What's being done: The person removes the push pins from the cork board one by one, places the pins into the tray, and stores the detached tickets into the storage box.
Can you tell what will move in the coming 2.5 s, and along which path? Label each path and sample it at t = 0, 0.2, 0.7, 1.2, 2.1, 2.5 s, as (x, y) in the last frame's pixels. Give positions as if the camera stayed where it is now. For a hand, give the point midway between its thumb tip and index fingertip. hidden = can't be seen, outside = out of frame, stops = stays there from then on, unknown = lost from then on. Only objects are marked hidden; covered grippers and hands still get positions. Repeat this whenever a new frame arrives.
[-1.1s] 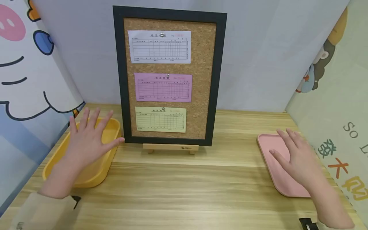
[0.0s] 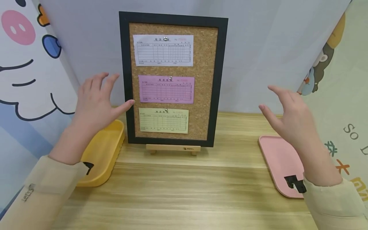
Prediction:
left hand: (127, 90) (128, 83) (133, 65) (135, 52) (142, 48) (142, 49)
right hand: (257, 99) (252, 91) (234, 75) (214, 55) (183, 43) (176, 46)

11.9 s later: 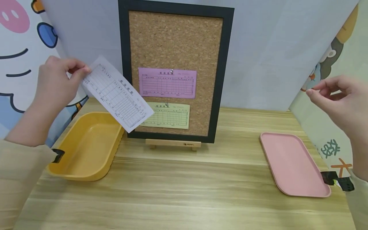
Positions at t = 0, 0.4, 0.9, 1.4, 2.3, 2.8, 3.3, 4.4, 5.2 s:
white paper ticket: (117, 94) (109, 105) (104, 117) (100, 126) (91, 139) (99, 140) (102, 144) (104, 150) (104, 150)
silver push pin: (309, 90) (305, 105) (298, 122) (293, 135) (287, 150) (289, 155) (289, 159) stops
left hand: (92, 72) (92, 82) (93, 92) (94, 100) (94, 113) (98, 119) (103, 124) (108, 120) (115, 102)
right hand: (303, 92) (299, 109) (292, 124) (286, 136) (280, 149) (281, 153) (282, 157) (283, 155) (284, 139)

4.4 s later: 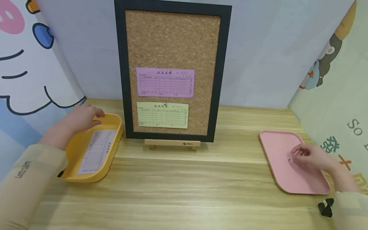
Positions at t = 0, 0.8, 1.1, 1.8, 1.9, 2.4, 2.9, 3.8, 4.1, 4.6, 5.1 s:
left hand: (106, 121) (113, 102) (113, 96) (123, 88) (125, 88) (135, 85) (139, 83) (141, 78) (141, 76) (144, 77) (145, 83)
right hand: (283, 153) (284, 137) (278, 132) (258, 122) (254, 122) (232, 114) (210, 110) (184, 93) (180, 88) (180, 83) (177, 80)

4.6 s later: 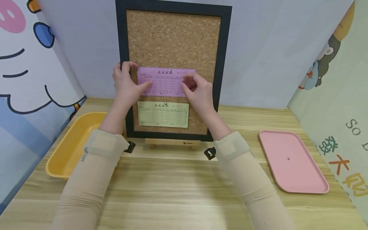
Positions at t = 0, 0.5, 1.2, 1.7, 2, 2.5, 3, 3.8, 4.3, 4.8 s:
left hand: (144, 76) (146, 83) (144, 82) (146, 85) (145, 87) (142, 84) stops
right hand: (181, 83) (177, 79) (177, 80) (173, 76) (172, 75) stops

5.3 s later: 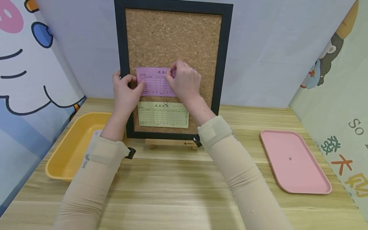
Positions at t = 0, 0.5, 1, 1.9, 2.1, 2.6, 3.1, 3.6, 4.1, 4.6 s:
pink paper ticket: (166, 82) (165, 83) (166, 82) (166, 82) (165, 82) (165, 81) (160, 80) (159, 78) (155, 75) (149, 80)
silver push pin: (170, 70) (170, 70) (171, 70) (170, 69) (170, 69) (176, 67) (190, 66) (209, 63) (233, 68) (267, 73)
left hand: (141, 85) (141, 84) (142, 84) (142, 84) (141, 84) (140, 84) (135, 82) (134, 81) (132, 77) (122, 78)
right hand: (171, 73) (171, 73) (170, 73) (170, 73) (170, 73) (176, 71) (190, 69) (208, 66) (231, 72) (262, 78)

